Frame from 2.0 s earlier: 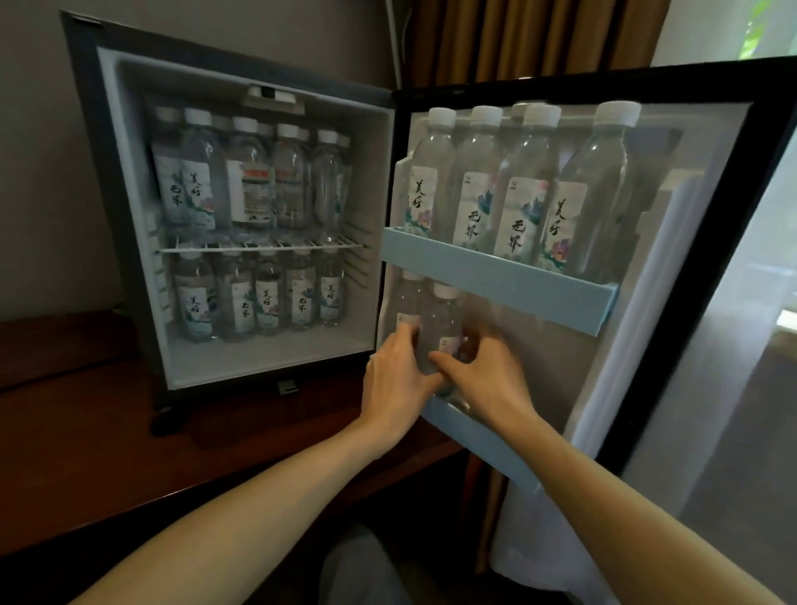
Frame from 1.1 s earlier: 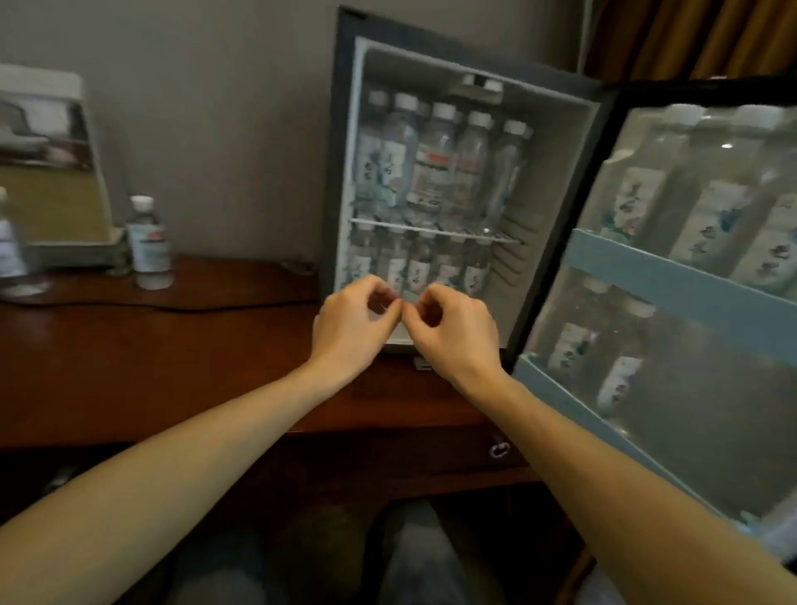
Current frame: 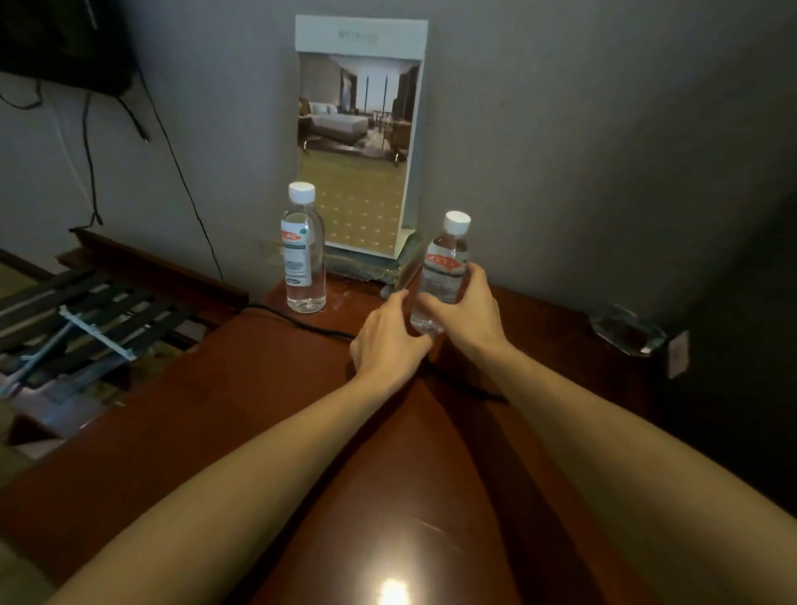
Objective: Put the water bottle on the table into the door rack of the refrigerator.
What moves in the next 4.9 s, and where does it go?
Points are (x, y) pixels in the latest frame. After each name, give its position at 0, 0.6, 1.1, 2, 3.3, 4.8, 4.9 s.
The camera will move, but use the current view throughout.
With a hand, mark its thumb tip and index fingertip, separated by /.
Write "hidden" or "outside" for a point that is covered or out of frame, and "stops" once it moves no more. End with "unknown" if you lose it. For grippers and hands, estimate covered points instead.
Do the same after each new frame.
clear water bottle with white cap: (442, 273) (489, 323) outside hidden hidden hidden hidden
left hand: (433, 326)/(406, 287) (499, 398)/(460, 343) outside unknown
right hand: (419, 299)/(452, 268) (445, 354)/(499, 323) unknown

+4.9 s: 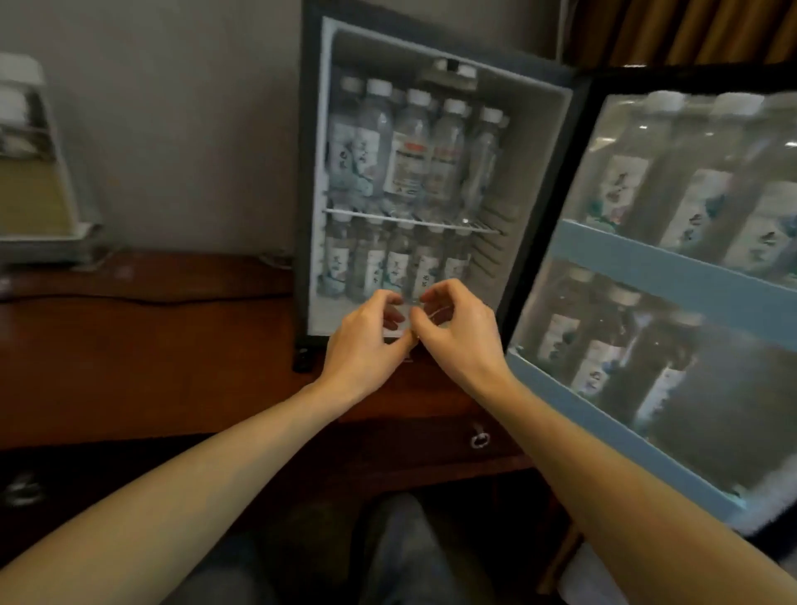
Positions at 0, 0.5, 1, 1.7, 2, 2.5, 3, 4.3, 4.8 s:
clear water bottle with white cap: outside outside outside outside (90, 245) (317, 293) (518, 314) (726, 403) (749, 421)
left hand: (421, 324)/(404, 300) (125, 300)/(104, 291) outside (1, 264)/outside (105, 287)/(70, 268) (322, 346)/(321, 302) (531, 363)/(500, 322) (709, 423)/(693, 404) (750, 442)/(712, 427)
right hand: (412, 306)/(422, 297) (141, 288)/(149, 274) outside/(25, 247) outside (54, 255)/(106, 245) (298, 302)/(319, 276) (487, 305)/(521, 290) (699, 396)/(764, 423) outside

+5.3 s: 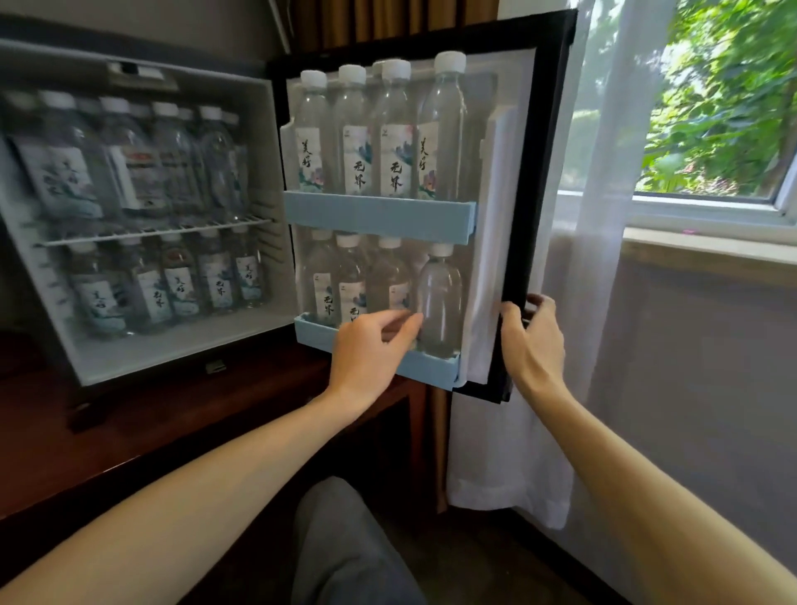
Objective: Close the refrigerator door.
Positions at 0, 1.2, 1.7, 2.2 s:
gray mini fridge door: (405, 218) (169, 220) (172, 209) (163, 207)
left hand: (420, 314)/(413, 309) (48, 301)/(4, 279) (22, 280)/outside outside
right hand: (509, 303)/(523, 295) (96, 349)/(120, 341) (88, 356)/(52, 269) (13, 318)/outside

